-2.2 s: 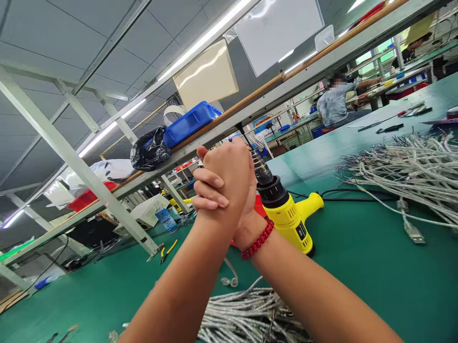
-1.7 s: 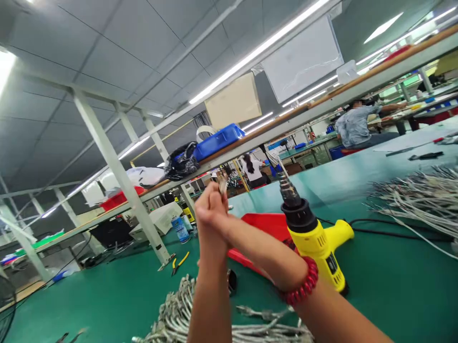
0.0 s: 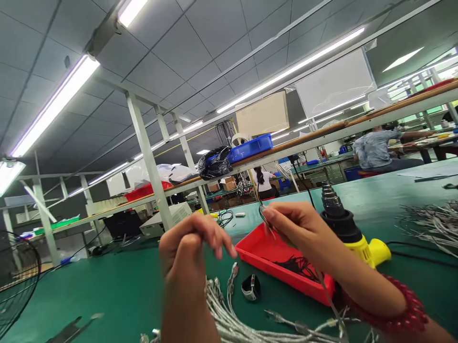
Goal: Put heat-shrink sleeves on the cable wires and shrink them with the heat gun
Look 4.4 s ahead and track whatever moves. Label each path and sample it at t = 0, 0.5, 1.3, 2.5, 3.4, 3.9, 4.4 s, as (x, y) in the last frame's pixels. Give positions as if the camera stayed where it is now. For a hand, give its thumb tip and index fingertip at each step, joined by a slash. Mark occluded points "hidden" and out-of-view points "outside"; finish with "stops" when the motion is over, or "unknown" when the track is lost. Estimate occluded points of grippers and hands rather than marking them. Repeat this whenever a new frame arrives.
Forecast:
silver braided cable: (323, 286) (255, 256) (241, 252) (313, 290) (325, 285) (328, 289) (329, 296)
left hand: (209, 232)/(217, 252) (249, 282)/(251, 248) (251, 263)/(241, 261) (262, 318)/(265, 221) (255, 227)/(258, 215) (254, 221)/(254, 213) (254, 220)/(256, 195)
right hand: (258, 212)/(277, 242) (247, 254)/(286, 286) (236, 259)/(273, 275) (260, 237)/(280, 280) (260, 246)/(290, 269) stops

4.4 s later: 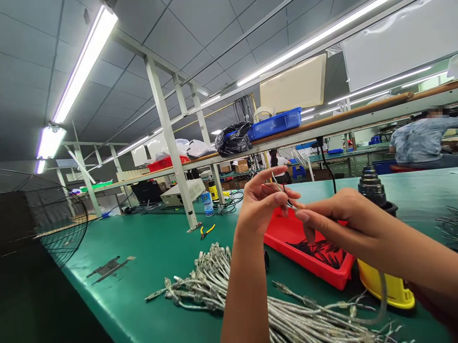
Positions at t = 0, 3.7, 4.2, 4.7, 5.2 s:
silver braided cable: (382, 282) (264, 243) (264, 250) (265, 259) (304, 243)
left hand: (287, 192)/(287, 169) (250, 163)/(262, 195) unknown
right hand: (293, 222)/(318, 246) (310, 235)/(314, 191) (311, 259)/(327, 272) (309, 254)/(325, 267) (310, 247)/(315, 261)

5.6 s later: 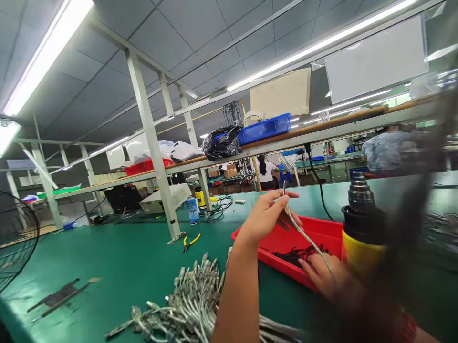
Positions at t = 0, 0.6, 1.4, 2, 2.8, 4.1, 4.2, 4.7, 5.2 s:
silver braided cable: (315, 246) (312, 266) (377, 310) (318, 294) (327, 294) (358, 307) (387, 297) (385, 312) (355, 285)
black heat-shrink sleeve: hidden hidden (361, 208) (364, 213) (366, 208) (356, 199) (357, 197) (346, 206) (347, 192)
left hand: (293, 193)/(302, 199) (283, 192)/(300, 203) (383, 243)/(369, 284) (351, 232)/(317, 265) (354, 231)/(319, 266) (308, 202)/(336, 259) (336, 251)/(375, 274) (373, 258)/(364, 295) (365, 227)/(386, 245)

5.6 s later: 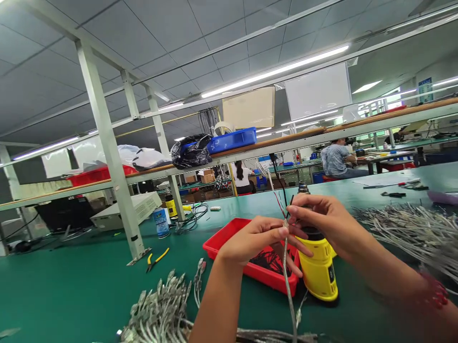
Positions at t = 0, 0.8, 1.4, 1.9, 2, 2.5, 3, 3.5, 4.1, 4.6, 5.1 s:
silver braided cable: (288, 288) (279, 287) (279, 296) (272, 306) (271, 304) (270, 307) (251, 306) (256, 300) (252, 298) (254, 295) (263, 292)
black heat-shrink sleeve: (291, 203) (284, 203) (286, 205) (287, 206) (286, 205) (280, 208) (290, 208) (297, 202) (278, 204) (290, 209) (279, 200)
left hand: (294, 230)/(312, 242) (288, 227)/(304, 240) (289, 227)/(302, 243) (285, 229)/(302, 244) (285, 229)/(301, 243) (283, 235)/(296, 252) (278, 222)/(276, 243) (285, 223)/(286, 247) (271, 219)/(275, 240) (272, 225)/(273, 259) (276, 224)/(288, 251)
right hand: (285, 217)/(292, 216) (280, 216)/(287, 221) (282, 213)/(289, 224) (282, 218)/(289, 225) (280, 220)/(287, 225) (274, 228)/(282, 228) (286, 215)/(274, 211) (289, 208)/(275, 214) (276, 220)/(258, 207) (274, 223)/(257, 220) (269, 235)/(268, 259)

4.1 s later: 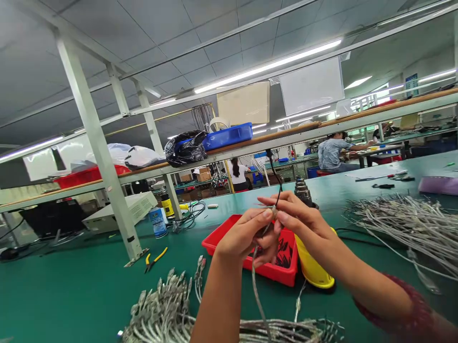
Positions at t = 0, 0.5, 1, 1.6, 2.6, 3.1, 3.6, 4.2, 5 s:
silver braided cable: (255, 291) (257, 287) (267, 284) (305, 287) (302, 288) (330, 288) (432, 306) (427, 314) (425, 315)
black heat-shrink sleeve: (278, 198) (290, 202) (279, 194) (267, 201) (266, 197) (277, 197) (291, 209) (288, 219) (286, 227)
left hand: (272, 213)/(276, 233) (273, 219)/(275, 252) (277, 217)/(288, 243) (270, 211)/(273, 211) (281, 206)/(277, 211) (267, 198)/(267, 191) (282, 210)/(268, 180) (291, 232)/(284, 184) (293, 229)/(298, 229)
right hand: (277, 214)/(259, 202) (275, 216)/(258, 214) (271, 228)/(271, 252) (276, 229)/(304, 255) (279, 228)/(302, 249) (288, 219)/(312, 245) (329, 222)/(350, 236) (328, 232)/(347, 251) (320, 240)/(331, 254)

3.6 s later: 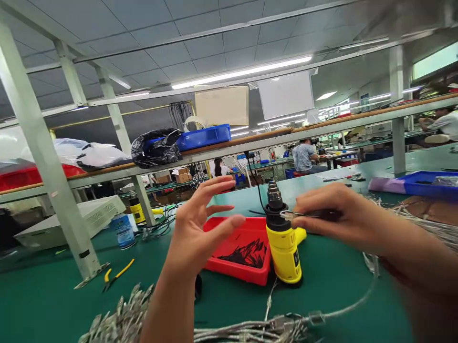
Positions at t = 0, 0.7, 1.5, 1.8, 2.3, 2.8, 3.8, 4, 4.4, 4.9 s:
silver braided cable: (366, 295) (362, 304) (360, 306) (360, 305) (363, 301) (358, 282) (326, 262) (325, 260) (323, 263) (320, 268)
black heat-shrink sleeve: (259, 212) (256, 223) (253, 232) (253, 231) (252, 234) (278, 183) (279, 174) (279, 174) (276, 175) (271, 175)
left hand: (248, 215)/(236, 185) (258, 237)/(250, 189) (259, 233)/(262, 233) (258, 232)/(263, 234) (262, 248)/(258, 216) (168, 232)/(171, 210) (208, 214)/(206, 202) (208, 210)/(206, 199) (206, 206)/(208, 199) (209, 207)/(211, 200)
right hand: (291, 225)/(309, 237) (289, 235)/(306, 250) (282, 243)/(293, 256) (282, 244)/(292, 256) (283, 246)/(294, 257) (294, 185)/(288, 185) (298, 175)/(289, 171) (297, 175)/(289, 171) (294, 178)/(285, 173) (286, 179)/(278, 173)

